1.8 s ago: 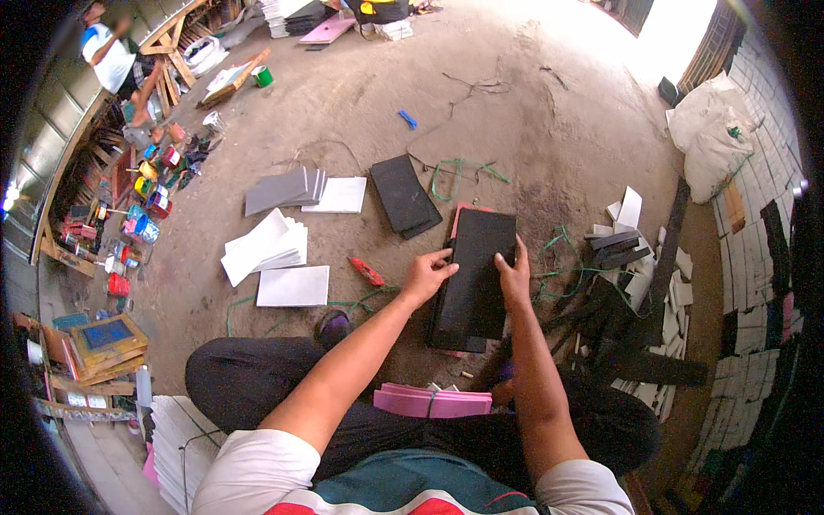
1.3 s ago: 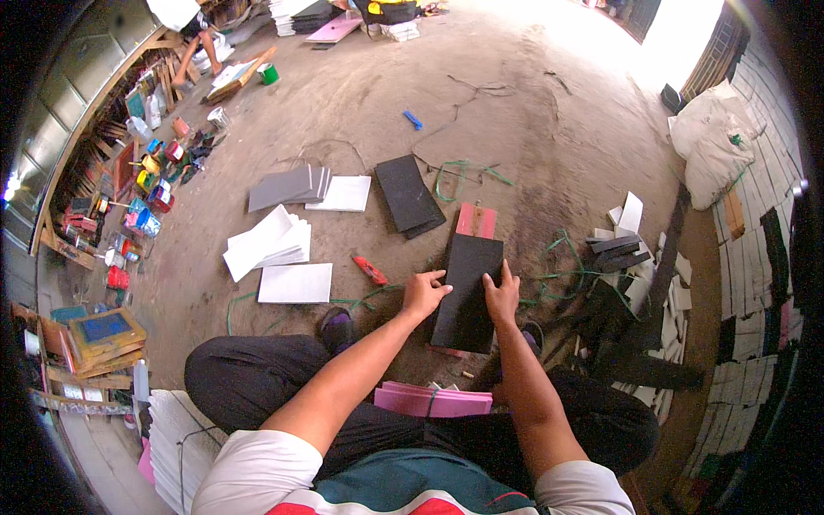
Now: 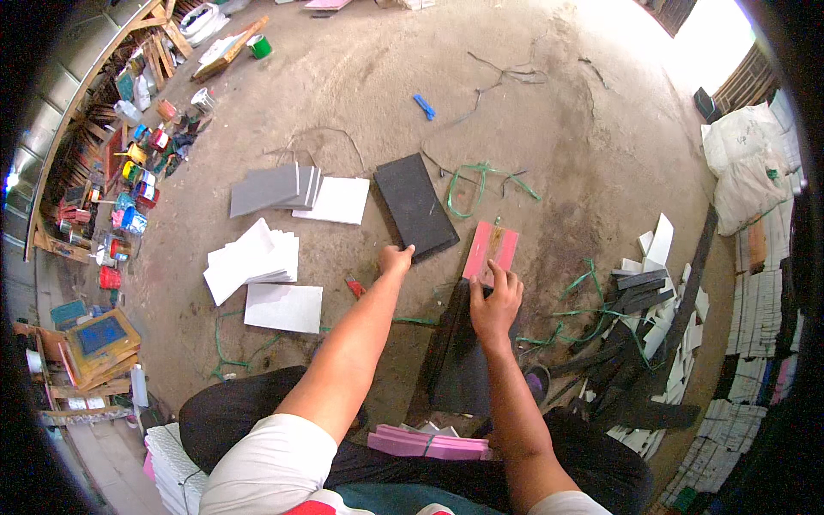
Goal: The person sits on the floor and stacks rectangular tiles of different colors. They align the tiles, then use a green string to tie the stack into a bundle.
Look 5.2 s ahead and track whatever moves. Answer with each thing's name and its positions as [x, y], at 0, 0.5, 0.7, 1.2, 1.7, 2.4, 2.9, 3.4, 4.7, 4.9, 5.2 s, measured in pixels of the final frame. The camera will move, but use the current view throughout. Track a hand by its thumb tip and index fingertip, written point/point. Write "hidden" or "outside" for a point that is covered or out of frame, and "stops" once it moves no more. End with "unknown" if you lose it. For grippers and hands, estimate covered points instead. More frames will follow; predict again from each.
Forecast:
black rectangular tile: [415, 203] [412, 205] [411, 185] [509, 329] [476, 352] [470, 357] [470, 357] [470, 357] hidden hidden hidden
black rectangular tile: hidden hidden hidden [409, 201] [409, 201] [409, 201] [409, 201] [418, 201] [477, 353] [477, 355] [468, 366]
left hand: [411, 246]/[399, 249] [407, 242]/[402, 245] [404, 242]/[405, 242] [467, 311]/[465, 293] [455, 330]/[448, 308] [436, 288]/[431, 282] [406, 244]/[391, 242] [413, 235]/[411, 241] [453, 332]/[445, 312] [454, 322]/[444, 308] [426, 276]/[424, 279]
right hand: [474, 279]/[492, 261] [480, 283]/[495, 267] [488, 273]/[506, 255] [529, 287]/[559, 259] [498, 315]/[523, 295] [488, 288]/[512, 270] [448, 267]/[466, 247] [462, 265]/[481, 246] [502, 320]/[518, 316] [512, 310]/[535, 302] [486, 278]/[505, 260]

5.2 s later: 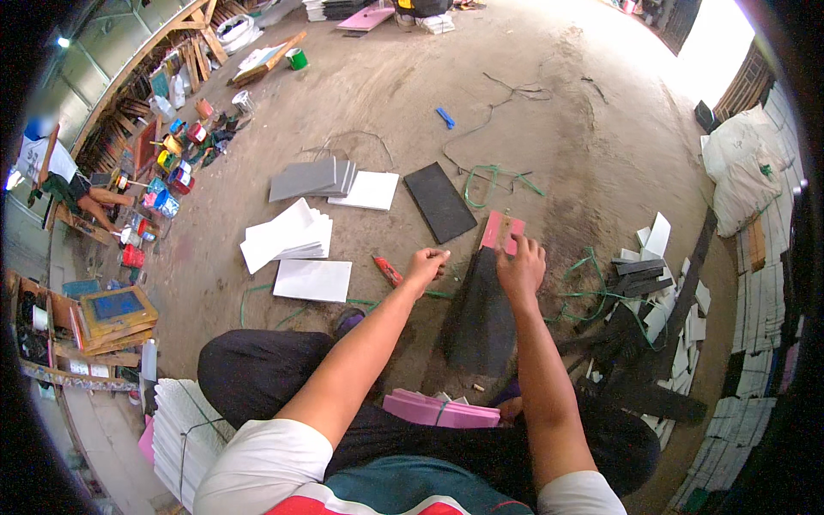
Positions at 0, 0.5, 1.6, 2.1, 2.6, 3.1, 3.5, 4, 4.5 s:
black rectangular tile: [439, 202] [437, 193] [491, 215] [501, 311] [491, 320] hidden hidden hidden hidden
bunch of black tiles: hidden hidden hidden hidden hidden [480, 303] [466, 298] [451, 287] [436, 280]
left hand: [448, 252]/[446, 257] [441, 228]/[437, 239] [467, 215]/[464, 206] [478, 298]/[467, 280] [475, 308]/[463, 288] [468, 297]/[458, 295] [454, 289]/[455, 292] [435, 280]/[446, 286] [428, 280]/[449, 284]
right hand: [500, 250]/[516, 236] [460, 234]/[475, 226] [519, 207]/[525, 202] [524, 287]/[536, 280] [515, 298]/[529, 295] [517, 291]/[522, 287] [500, 295]/[511, 289] [485, 285]/[481, 279] [461, 298]/[458, 279]

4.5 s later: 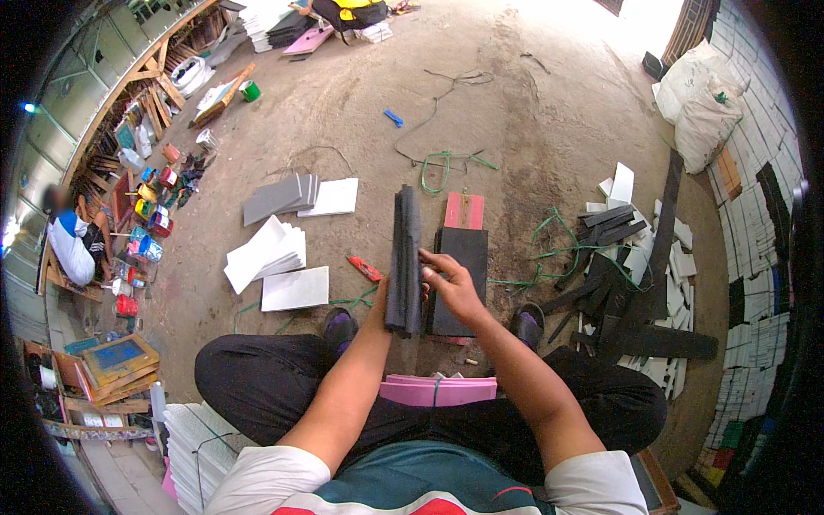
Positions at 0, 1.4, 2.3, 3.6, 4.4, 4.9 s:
bunch of black tiles: [406, 261] [402, 263] [422, 263] [468, 281] [467, 266] [467, 266]
black rectangular tile: hidden [536, 228] [470, 278] hidden hidden hidden
left hand: [400, 264]/[421, 265] [383, 263]/[403, 266] [404, 257]/[411, 258] [457, 279]/[436, 258] [419, 252]/[421, 254] [328, 216]/[339, 224]
right hand: [429, 270]/[424, 255] [556, 226]/[548, 225] [471, 251]/[486, 237] [484, 258]/[496, 246] [481, 231]/[504, 216] [361, 230]/[372, 207]

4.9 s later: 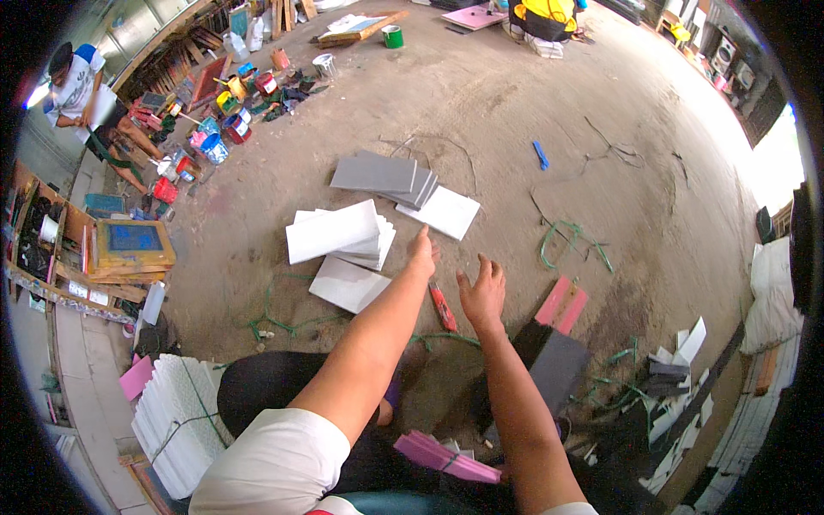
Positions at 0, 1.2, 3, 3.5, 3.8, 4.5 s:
stack of gray tiles: [381, 176] [442, 187] [502, 289] [561, 355] [548, 311] [516, 289]
gray rectangular tile: hidden hidden [541, 393] [523, 427] [523, 427] hidden
gray rectangular tile: hidden hidden hidden [567, 330] [571, 335] [545, 377]
left hand: [430, 225]/[435, 237] [459, 225]/[442, 211] [485, 289]/[478, 276] [550, 341]/[539, 319] [543, 333]/[535, 319] [474, 272]/[493, 269]
right hand: [465, 275]/[489, 257] [482, 251]/[508, 237] [544, 413]/[557, 414] [568, 360]/[591, 353] [575, 357]/[594, 352] [557, 392]/[584, 375]

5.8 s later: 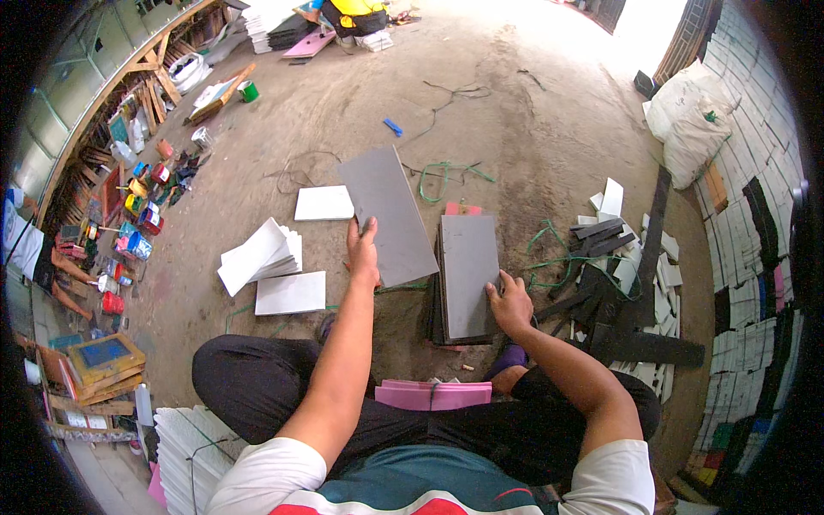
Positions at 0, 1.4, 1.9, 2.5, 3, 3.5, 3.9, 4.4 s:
stack of gray tiles: [388, 215] [473, 268] [473, 268] [472, 280] stops
left hand: [373, 217]/[367, 209] [551, 258]/[536, 248] [405, 248]/[411, 260] [437, 266]/[453, 275] [440, 239]/[461, 250] [432, 240]/[453, 256] [436, 238]/[440, 248] [435, 269]/[433, 276]
right hand: [492, 284]/[505, 271] [603, 268]/[603, 276] [507, 253]/[486, 263] [509, 275]/[482, 285] [502, 256]/[479, 257] [517, 255]/[487, 261] [505, 237]/[480, 246] [501, 260]/[475, 265]

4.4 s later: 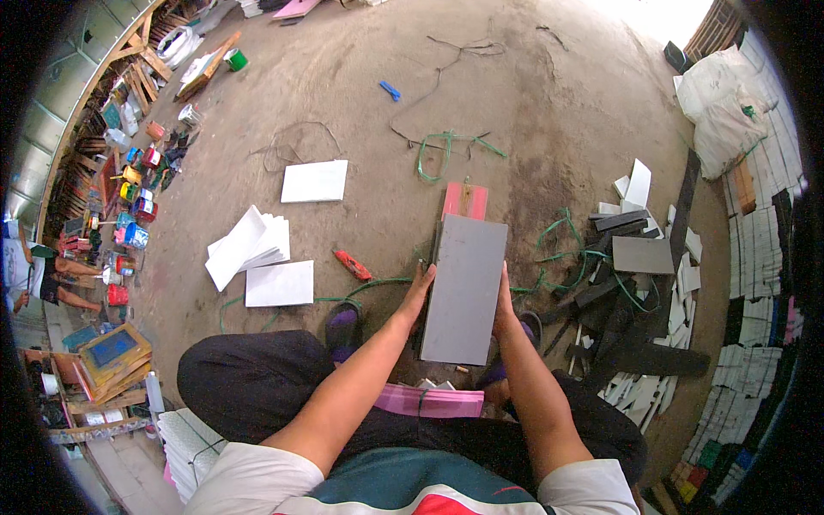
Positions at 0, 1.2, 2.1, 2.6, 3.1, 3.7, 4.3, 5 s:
green string: [386, 281] [415, 279] [511, 302] [469, 290] [469, 290] [480, 286] [474, 288] [460, 281]
left hand: [428, 267]/[431, 267] [404, 280]/[399, 279] [425, 279]/[418, 272] [469, 274]/[457, 264] [474, 279]/[466, 265] [456, 254]/[453, 241] [472, 275]/[470, 272] [475, 284]/[471, 279]
right hand: [506, 260]/[477, 258] [514, 293]/[512, 288] [520, 290]/[523, 287] [467, 282]/[470, 262] [465, 277]/[470, 274] [473, 271]/[476, 275] [496, 290]/[483, 272] [470, 269]/[467, 247]

